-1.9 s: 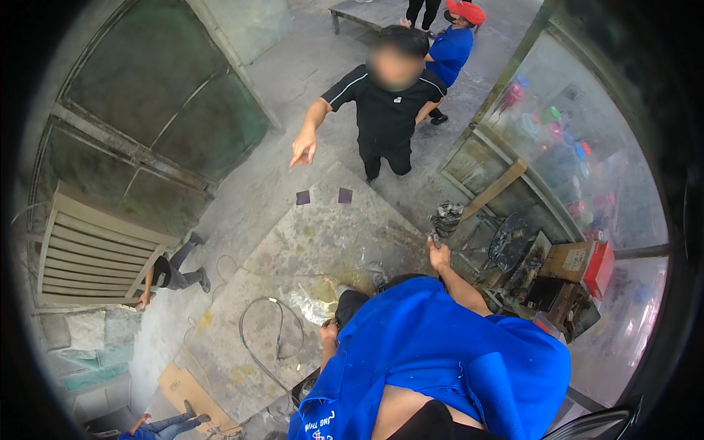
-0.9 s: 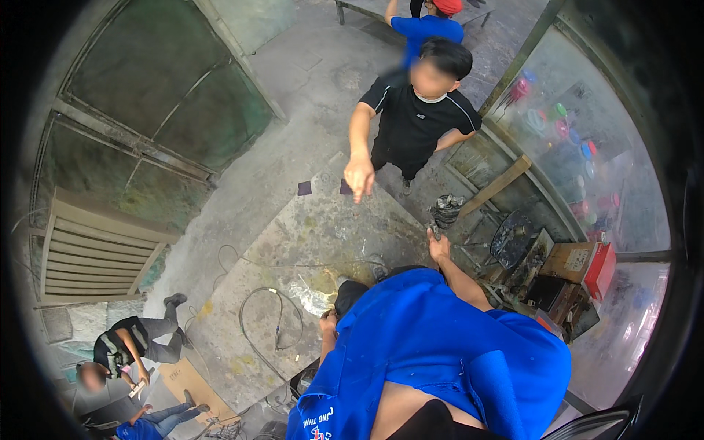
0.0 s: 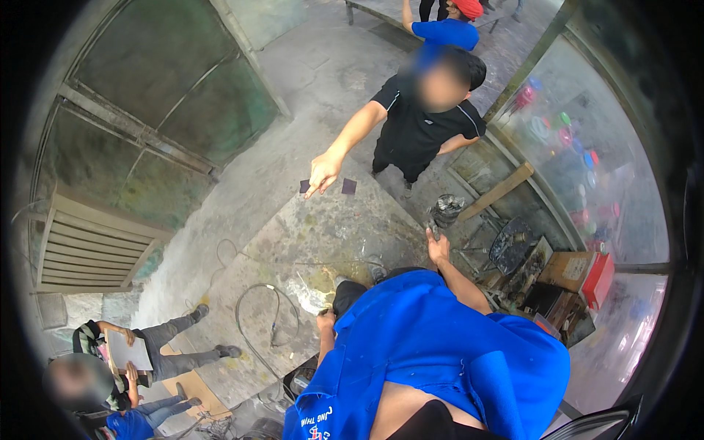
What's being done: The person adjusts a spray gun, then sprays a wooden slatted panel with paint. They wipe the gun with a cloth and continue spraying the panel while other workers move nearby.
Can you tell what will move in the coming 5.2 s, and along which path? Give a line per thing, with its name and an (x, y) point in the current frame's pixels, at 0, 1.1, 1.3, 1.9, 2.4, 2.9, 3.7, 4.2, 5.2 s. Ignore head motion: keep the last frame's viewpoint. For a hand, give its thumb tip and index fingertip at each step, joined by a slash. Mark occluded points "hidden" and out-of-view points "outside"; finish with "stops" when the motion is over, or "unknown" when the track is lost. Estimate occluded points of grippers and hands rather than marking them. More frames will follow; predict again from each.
spray gun with cloth-wrapped cup: (442, 213) (372, 158) (376, 145) (414, 202) (407, 213) (396, 224) (398, 249) (415, 287) (401, 247)
thin dark air hose: (238, 309) (223, 321) (223, 319) (225, 329) (225, 331) (229, 300) (292, 275) (327, 261) (323, 258)
left hand: (331, 308)/(327, 309) (368, 235)/(364, 230) (375, 245)/(369, 240) (306, 341)/(308, 348) (311, 357)/(301, 361) (344, 326)/(346, 333) (347, 313)/(328, 300) (329, 308)/(318, 298) (334, 312)/(322, 302)
right hand: (425, 228)/(432, 231) (335, 189)/(350, 172) (340, 178)/(354, 165) (402, 230)/(405, 234) (398, 242)/(403, 243) (386, 250)/(391, 252) (390, 265)/(397, 267) (402, 299)/(408, 297) (397, 258)/(404, 255)

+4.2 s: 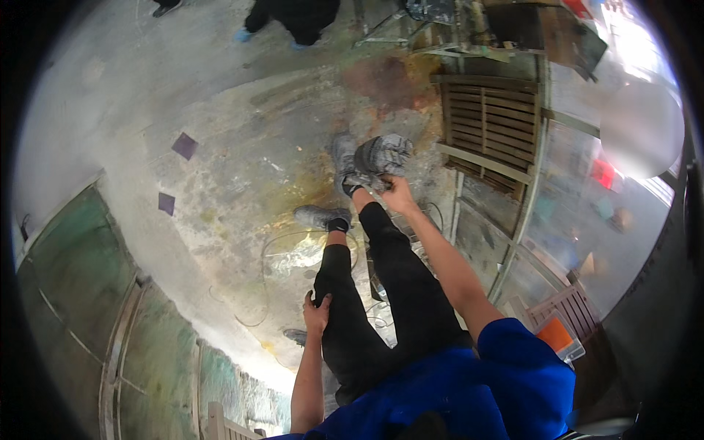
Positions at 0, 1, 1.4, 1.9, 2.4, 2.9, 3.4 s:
spray gun with cloth-wrapped cup: (374, 163) (298, 111) (299, 107) (297, 109) stops
thin dark air hose: (264, 255) (256, 243) (256, 247) (257, 245) (256, 244) (248, 264) (257, 349)
left hand: (330, 296)/(309, 291) (340, 302)/(319, 301) (343, 302)/(323, 301) (341, 304)/(322, 302) (342, 300)/(323, 299) (355, 290)/(337, 289) (337, 344)/(337, 337)
right hand: (376, 187)/(377, 174) (309, 125)/(310, 111) (309, 121)/(313, 108) (311, 125)/(315, 113) (311, 127)/(313, 109) (363, 170)/(370, 141) (430, 192)/(427, 183)

